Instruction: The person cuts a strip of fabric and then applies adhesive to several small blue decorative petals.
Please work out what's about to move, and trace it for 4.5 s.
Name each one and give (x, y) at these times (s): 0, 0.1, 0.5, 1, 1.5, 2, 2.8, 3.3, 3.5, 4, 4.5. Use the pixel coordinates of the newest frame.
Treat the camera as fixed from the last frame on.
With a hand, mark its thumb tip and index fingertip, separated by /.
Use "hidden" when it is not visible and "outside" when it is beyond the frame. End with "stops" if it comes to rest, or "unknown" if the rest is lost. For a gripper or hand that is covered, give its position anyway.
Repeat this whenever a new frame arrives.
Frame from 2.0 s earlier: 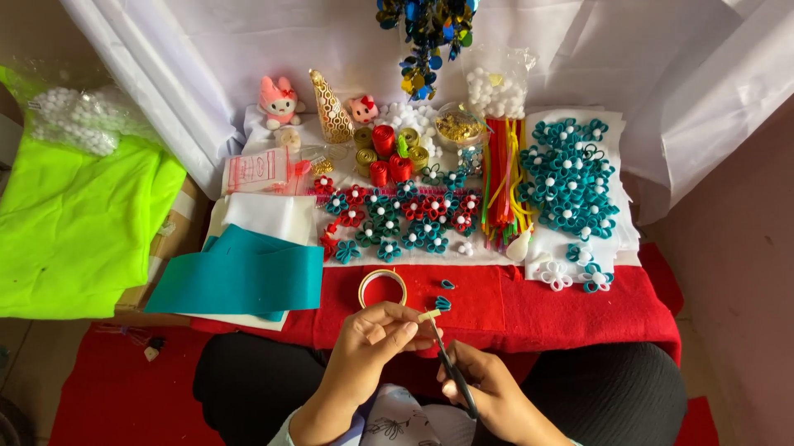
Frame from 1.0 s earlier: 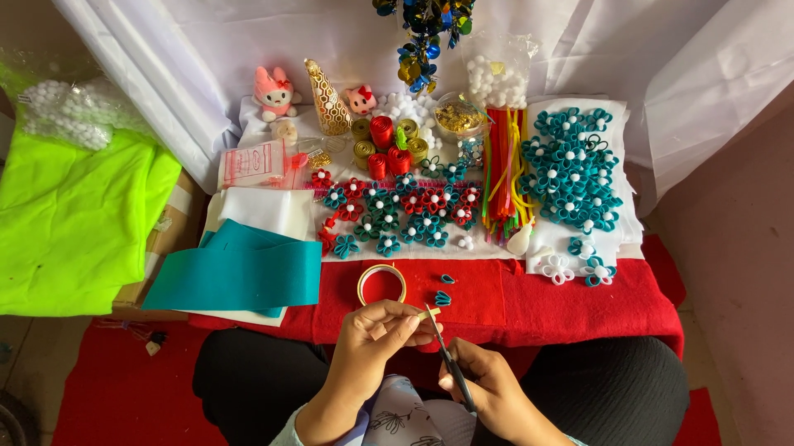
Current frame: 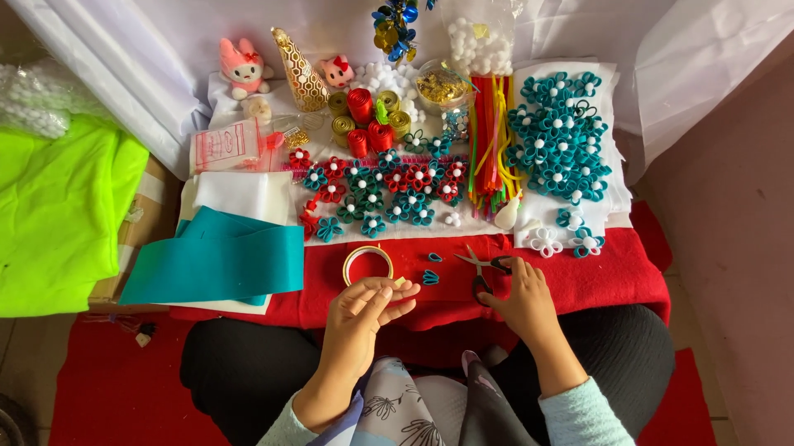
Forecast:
cream adhesive tape strip: (403, 285) (405, 286) (412, 290) (408, 293) (406, 298) (408, 298) (415, 296) (423, 306) stops
left hand: (387, 291)/(397, 288) (389, 292)/(398, 288) (403, 307)/(409, 293) (406, 310)/(407, 296) (405, 311)/(406, 298) (408, 309)/(406, 298) (414, 307)/(416, 297) (408, 317)/(413, 298) (406, 318)/(416, 312) stops
right hand: (483, 297)/(501, 263) (486, 294)/(499, 263) (444, 312)/(434, 292) (426, 326)/(417, 298) (422, 332)/(411, 304) (421, 314)/(409, 302) (425, 305)/(421, 299) (432, 313)/(430, 309) (433, 314)/(427, 312) (430, 317)/(430, 315) (428, 314)/(424, 310)

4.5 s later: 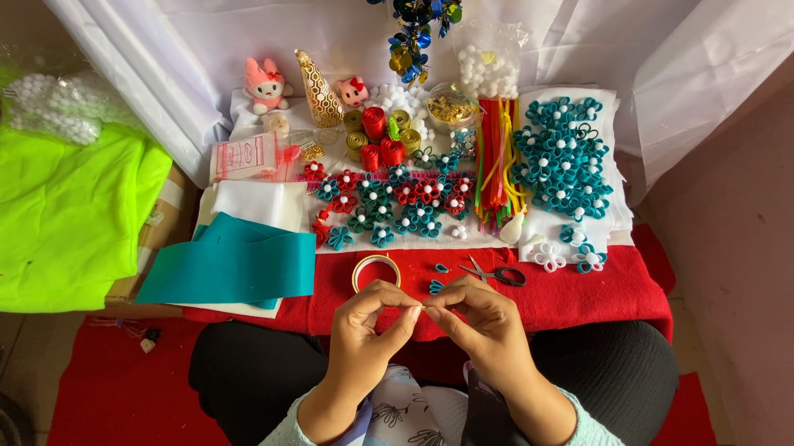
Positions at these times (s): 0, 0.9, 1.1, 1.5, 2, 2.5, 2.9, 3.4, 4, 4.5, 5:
teal petal cluster: (435, 286) (438, 289) (436, 288) (432, 285) (410, 301) (413, 303) stops
cream adhesive tape strip: (423, 307) (466, 286) (478, 288) (463, 309) (433, 316) (426, 309) stops
left hand: (417, 317)/(417, 312) (437, 302)/(444, 285) (438, 294)/(446, 287) (436, 298)/(440, 277) (418, 315)/(416, 298) (417, 317)/(421, 300) (418, 315)/(421, 298) (419, 316)/(422, 298) (420, 316)/(421, 301) stops
right hand: (433, 316)/(429, 312) (475, 296)/(472, 290) (489, 296)/(486, 292) (473, 316)/(469, 311) (442, 321)/(438, 319) (436, 318)/(434, 312) (436, 318)/(436, 309) (436, 319)/(436, 310) (435, 322)/(436, 309) (439, 322)/(437, 314) (444, 312)/(440, 312)

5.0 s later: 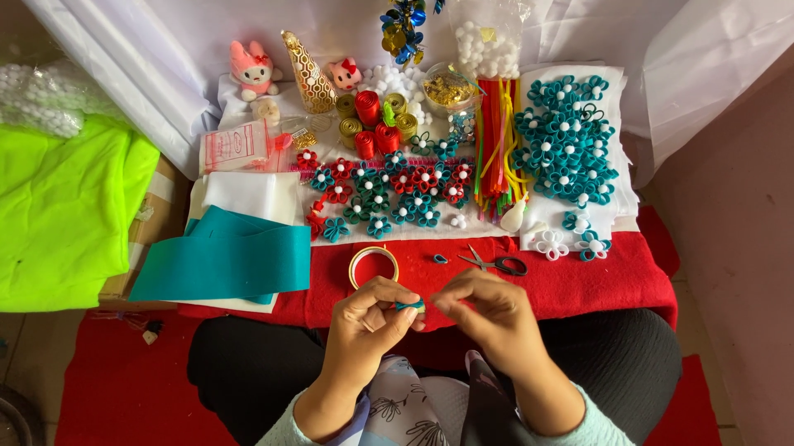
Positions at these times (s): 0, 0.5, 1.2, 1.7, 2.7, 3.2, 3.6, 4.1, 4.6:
teal petal cluster: (409, 305) (398, 302) (397, 309) (408, 316) (416, 320) (419, 320) (424, 324) (423, 322) (427, 285)
single teal petal: (439, 259) (439, 261) (449, 293) (417, 337) (417, 333) (416, 328) (422, 330) (423, 327) hidden
left hand: (413, 317)/(414, 302) (404, 314)/(407, 297) (405, 324)/(402, 300) (418, 331)/(409, 309) (419, 333)/(414, 308) (421, 339)/(420, 312) (418, 343)/(422, 325) (414, 336)/(414, 327) (407, 306)/(406, 268)
right hand: (443, 308)/(439, 308) (445, 270)/(448, 262) (456, 306)/(454, 295) (433, 341)/(429, 330) (430, 330)/(437, 326) (430, 329)/(439, 327) (433, 341)/(432, 315) (431, 338)/(432, 317) (435, 296)/(434, 284)

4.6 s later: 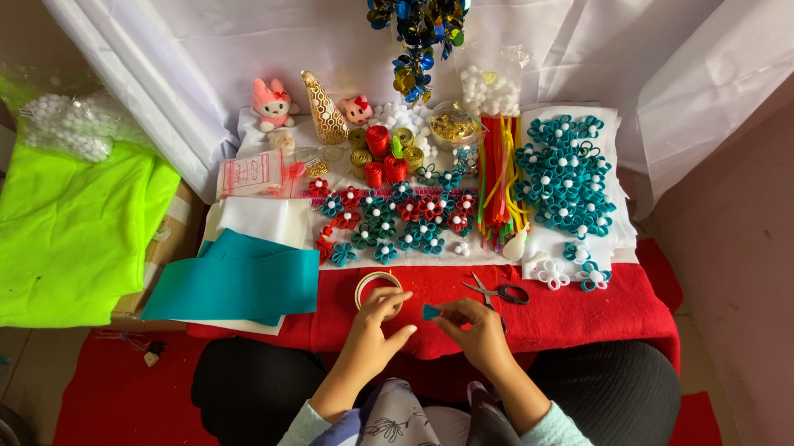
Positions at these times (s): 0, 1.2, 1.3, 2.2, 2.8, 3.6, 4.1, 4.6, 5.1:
black-handled scissors: (490, 294) (490, 303) (492, 304) (492, 312) (452, 349) (490, 304) stops
teal petal cluster: (431, 312) (441, 295) stops
small cream tape piece: hidden hidden hidden (473, 289) (421, 334) (389, 319) (393, 328) (413, 342) (414, 344)
left hand: (411, 332)/(411, 294) (269, 314)/(239, 307) (258, 316)/(238, 309) (246, 308)/(231, 305) (394, 339)/(397, 324) (380, 324)/(388, 324) (387, 333)/(391, 326) (410, 353)/(412, 343) (410, 358)/(407, 326)
right hand: (438, 323)/(437, 311) (501, 323)/(514, 301) (496, 333)/(513, 300) (500, 336)/(510, 316) (473, 381)/(468, 337) (496, 325)/(507, 299) (474, 318)/(477, 300) (420, 351)/(418, 347) (423, 352)/(421, 346)

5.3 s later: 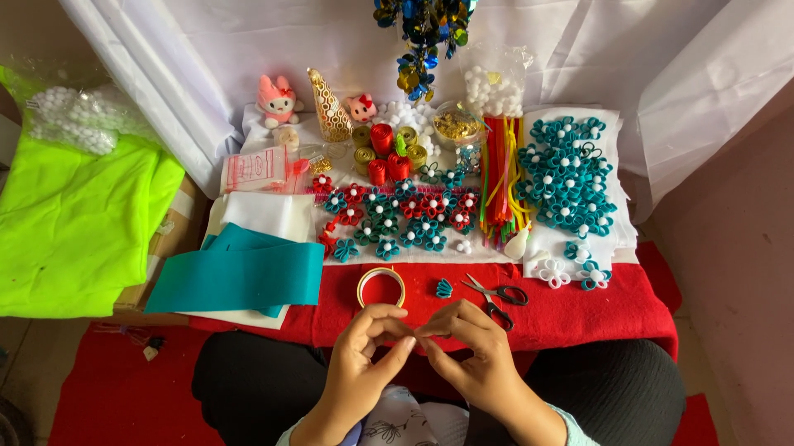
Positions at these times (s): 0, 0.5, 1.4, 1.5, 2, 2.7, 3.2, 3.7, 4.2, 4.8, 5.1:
teal petal cluster: (443, 289) (443, 289) (443, 289) (443, 289) (443, 289) (443, 289) (443, 289) (443, 289) (448, 294) (428, 305) (408, 320)
small cream tape piece: (416, 333) (415, 333) (414, 332) (414, 334) (418, 333) (414, 333) (415, 333) (425, 328) (489, 312) (457, 326) (428, 343)
left hand: (409, 347)/(407, 314) (408, 344)/(400, 309) (408, 344)/(393, 309) (405, 342)/(397, 312) (414, 343)/(417, 339) (411, 344)/(411, 341) (411, 343)/(411, 339) (419, 339)/(421, 333) (440, 303)/(456, 283) (432, 316)/(435, 301) (412, 335)/(416, 315)
right hand: (425, 346)/(421, 335) (425, 349)/(418, 334) (426, 340)/(424, 338) (428, 338)/(424, 338) (430, 339)/(429, 339) (429, 338)/(422, 337) (427, 339)/(424, 339) (438, 335)/(435, 335) (499, 321)/(495, 317) (467, 334)/(464, 329) (436, 351)/(433, 349)

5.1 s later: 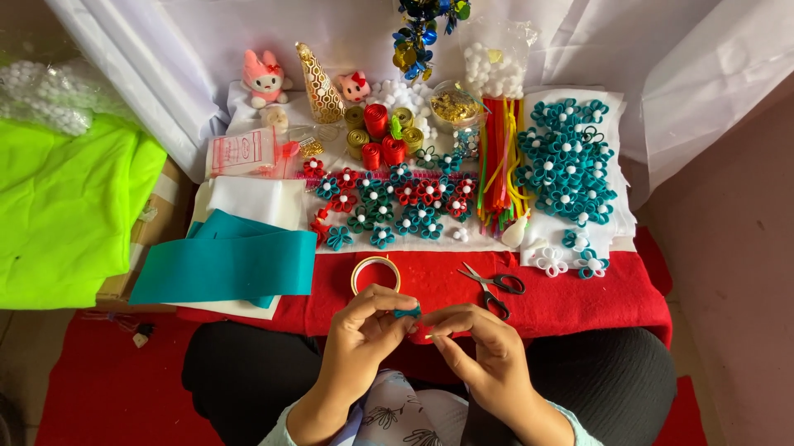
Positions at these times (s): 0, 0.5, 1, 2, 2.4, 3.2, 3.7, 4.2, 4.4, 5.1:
teal petal cluster: (407, 312) (396, 320) (405, 323) (405, 326) (402, 327) (407, 332) (408, 301) (428, 277) stops
left hand: (410, 326)/(416, 306) (406, 331)/(404, 315) (408, 335)/(412, 315) (413, 337)/(411, 320) (410, 337)/(408, 320) (410, 345)/(411, 326) (412, 314)/(410, 296) (428, 285)/(429, 274) (430, 283)/(433, 270) (289, 275)/(276, 263)
right hand: (437, 344)/(434, 342) (440, 349)/(437, 347) (429, 338)/(425, 328) (428, 337)/(427, 327) (425, 340)/(422, 329) (430, 342)/(426, 336) (458, 307)/(456, 306) (499, 313)/(505, 285) (495, 314)/(506, 294) (495, 313)/(501, 300)

